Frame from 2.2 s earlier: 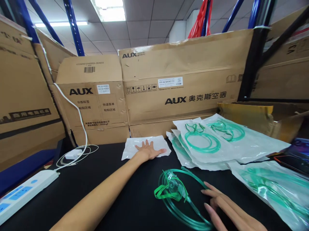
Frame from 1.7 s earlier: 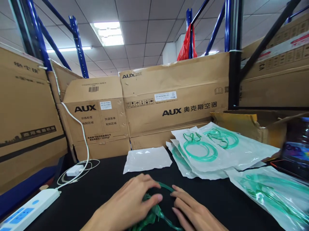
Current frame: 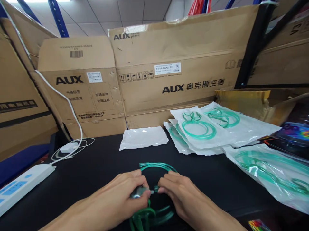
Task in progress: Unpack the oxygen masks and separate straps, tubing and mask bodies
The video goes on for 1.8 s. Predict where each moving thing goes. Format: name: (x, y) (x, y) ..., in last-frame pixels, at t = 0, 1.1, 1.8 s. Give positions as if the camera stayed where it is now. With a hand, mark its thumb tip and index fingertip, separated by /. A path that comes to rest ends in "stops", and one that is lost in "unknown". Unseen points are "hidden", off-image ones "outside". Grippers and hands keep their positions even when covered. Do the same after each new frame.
clear oxygen mask body: (139, 193) (111, 197) (111, 197)
coiled green tubing: (157, 192) (162, 184) (160, 191)
green elastic strap: (142, 217) (129, 207) (129, 207)
left hand: (148, 190)/(146, 196) (154, 159)/(160, 159) (153, 170)/(153, 165)
right hand: (166, 185)/(162, 194) (183, 199)/(168, 197) (177, 188)/(167, 180)

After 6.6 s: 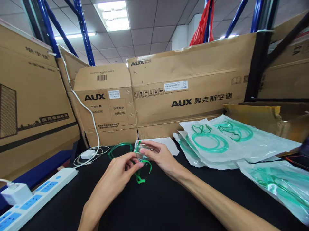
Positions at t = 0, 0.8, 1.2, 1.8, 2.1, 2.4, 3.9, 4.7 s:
clear oxygen mask body: (141, 151) (168, 160) (166, 168) (168, 168) (167, 169) (167, 170) (171, 165) (163, 177)
green elastic strap: (142, 171) (146, 167) (154, 175) (158, 167) (158, 167) (156, 171) (83, 197) (83, 197)
metal nose clip: hidden hidden hidden hidden hidden hidden (166, 161) (156, 178)
left hand: (143, 162)/(142, 162) (138, 164)/(138, 172) (165, 178)/(165, 174) (158, 166)/(159, 169) (160, 169)/(161, 175) (161, 170)/(158, 180) (98, 174)/(96, 173) (120, 170)/(120, 170)
right hand: (140, 151)/(138, 142) (165, 157)/(164, 151) (166, 165)/(166, 159) (166, 169)/(165, 159) (165, 174)/(161, 162) (164, 171)/(160, 161) (165, 165)/(163, 158) (161, 186)/(156, 171)

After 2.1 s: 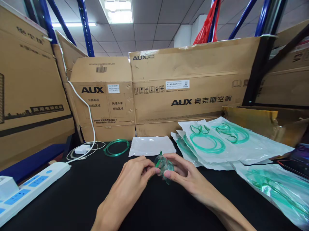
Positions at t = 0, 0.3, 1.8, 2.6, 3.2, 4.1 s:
clear oxygen mask body: (165, 167) (165, 168) (169, 163) (160, 175) (164, 166) (165, 171)
green elastic strap: (158, 164) (156, 168) (74, 193) stops
metal nose clip: hidden hidden (164, 158) (153, 175) (158, 164) (162, 166)
left hand: (158, 167)/(158, 173) (158, 168)/(155, 178) (93, 170)/(90, 169) (116, 166)/(115, 166) (157, 159)/(161, 170) (160, 164)/(161, 162)
right hand: (163, 172)/(160, 160) (163, 169)/(158, 159) (163, 163)/(161, 156) (157, 184)/(153, 169) (161, 173)/(159, 162) (162, 164)/(157, 157)

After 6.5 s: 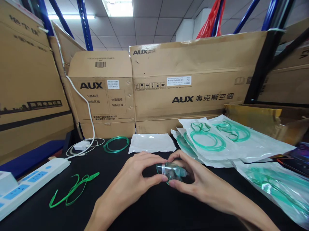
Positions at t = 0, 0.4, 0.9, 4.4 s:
clear oxygen mask body: (171, 171) (173, 171) (168, 178) (129, 157)
metal nose clip: (164, 169) (165, 171) (155, 179) hidden
left hand: (167, 177)/(170, 163) (168, 177)/(174, 161) (159, 188)/(164, 166) unknown
right hand: (169, 180)/(170, 166) (169, 174)/(169, 165) (167, 185)/(160, 169) unknown

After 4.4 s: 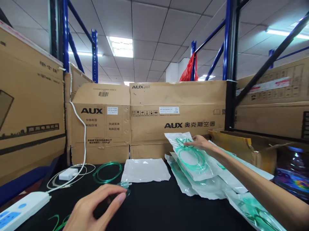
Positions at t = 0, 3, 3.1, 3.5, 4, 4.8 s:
clear oxygen mask body: hidden (173, 198) (173, 198) (165, 211) (160, 214) (160, 228)
green elastic strap: hidden (171, 202) (171, 202) (161, 223) (162, 230) outside

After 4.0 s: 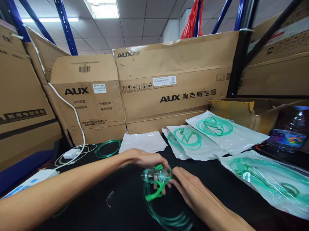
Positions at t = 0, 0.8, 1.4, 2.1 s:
clear oxygen mask body: (155, 176) (156, 185) (154, 195) (139, 181)
coiled green tubing: (167, 202) (167, 206) (171, 209) (168, 201)
green elastic strap: (157, 186) (158, 197) (155, 217) (147, 199)
left hand: (170, 170)/(168, 190) (166, 180)/(161, 195) (159, 190)/(155, 187) (146, 169)/(141, 175)
right hand: (173, 180)/(172, 186) (172, 180)/(169, 186) (170, 186)/(166, 192) (168, 182)/(164, 178)

